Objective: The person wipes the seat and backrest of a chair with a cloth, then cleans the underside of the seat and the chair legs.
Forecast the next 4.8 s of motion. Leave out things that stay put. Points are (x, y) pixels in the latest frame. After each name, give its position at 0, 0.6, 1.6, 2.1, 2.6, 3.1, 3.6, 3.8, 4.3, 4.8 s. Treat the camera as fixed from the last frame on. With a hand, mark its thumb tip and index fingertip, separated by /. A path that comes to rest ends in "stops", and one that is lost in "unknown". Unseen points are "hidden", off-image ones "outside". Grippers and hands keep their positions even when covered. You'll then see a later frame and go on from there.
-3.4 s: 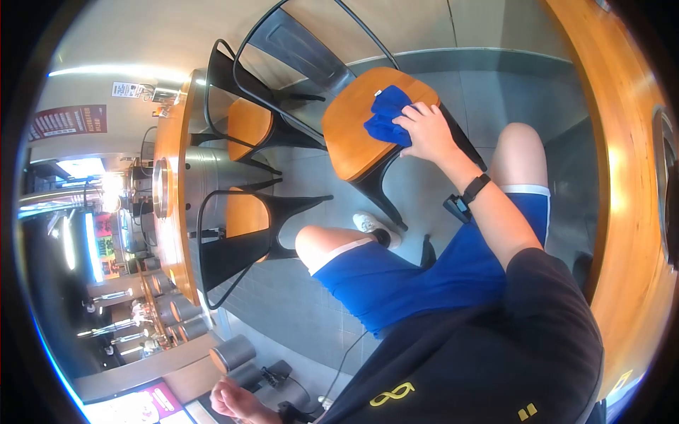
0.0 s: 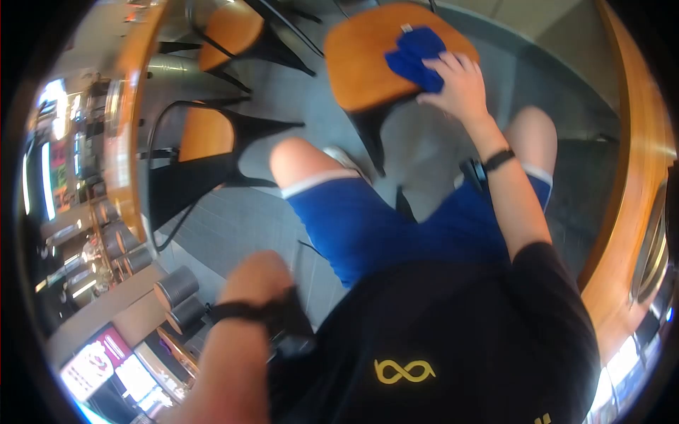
blue cloth: (417, 58) (422, 60) (393, 129) (395, 139) (400, 170) (392, 146) (391, 141) (392, 126) (388, 137) (388, 138)
left hand: outside (369, 84)/(340, 78) (355, 75)/(350, 68) stops
right hand: (426, 97)/(427, 62) (430, 95)/(434, 73) (383, 152)/(376, 148) (378, 162)/(378, 155) (385, 188)/(383, 184) (386, 168)/(382, 159) (389, 163)/(384, 156) (396, 146)/(388, 139) (402, 151)/(393, 147) (386, 157)/(371, 153)

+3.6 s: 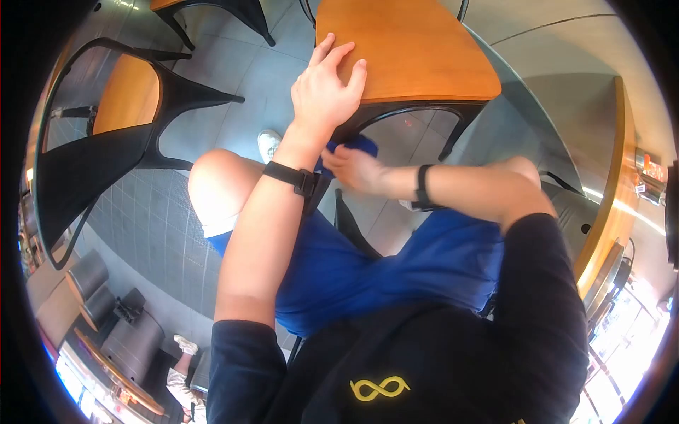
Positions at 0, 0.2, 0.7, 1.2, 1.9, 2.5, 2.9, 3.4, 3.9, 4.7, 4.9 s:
blue cloth: (356, 148) (368, 134) (356, 143) (354, 143) (358, 129) (358, 141) (357, 148) (321, 154) (502, 100) (483, 116) (474, 117)
right hand: (349, 175)/(343, 164) (368, 159)/(359, 147) (370, 164)/(359, 157) (347, 166)/(328, 157) (372, 143)/(358, 132) (313, 169)/(304, 156) (318, 158)/(307, 144) (314, 176)/(315, 168) (528, 106)/(519, 98) (490, 119)/(487, 120) (473, 130)/(480, 128)

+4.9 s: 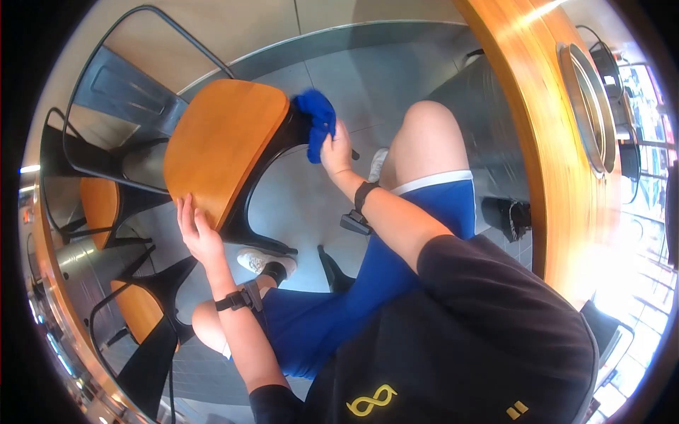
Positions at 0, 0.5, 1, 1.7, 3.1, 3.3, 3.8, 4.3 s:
blue cloth: (316, 120) (324, 127) (353, 150) (281, 91) (202, 217) (219, 207) (219, 227) (200, 226)
left hand: (197, 211)/(189, 195) (195, 210)/(189, 194) (196, 212)/(189, 196) (195, 214)/(186, 201) (196, 209)/(185, 210) (192, 213)/(188, 218) (200, 249)/(185, 253) (200, 230)/(202, 220)
right hand: (326, 130)/(331, 119) (331, 124)/(333, 129) (359, 137)/(362, 144) (274, 77)/(265, 90) (227, 241)/(186, 222) (247, 207)/(202, 164) (259, 185)/(218, 149) (259, 185)/(215, 151)

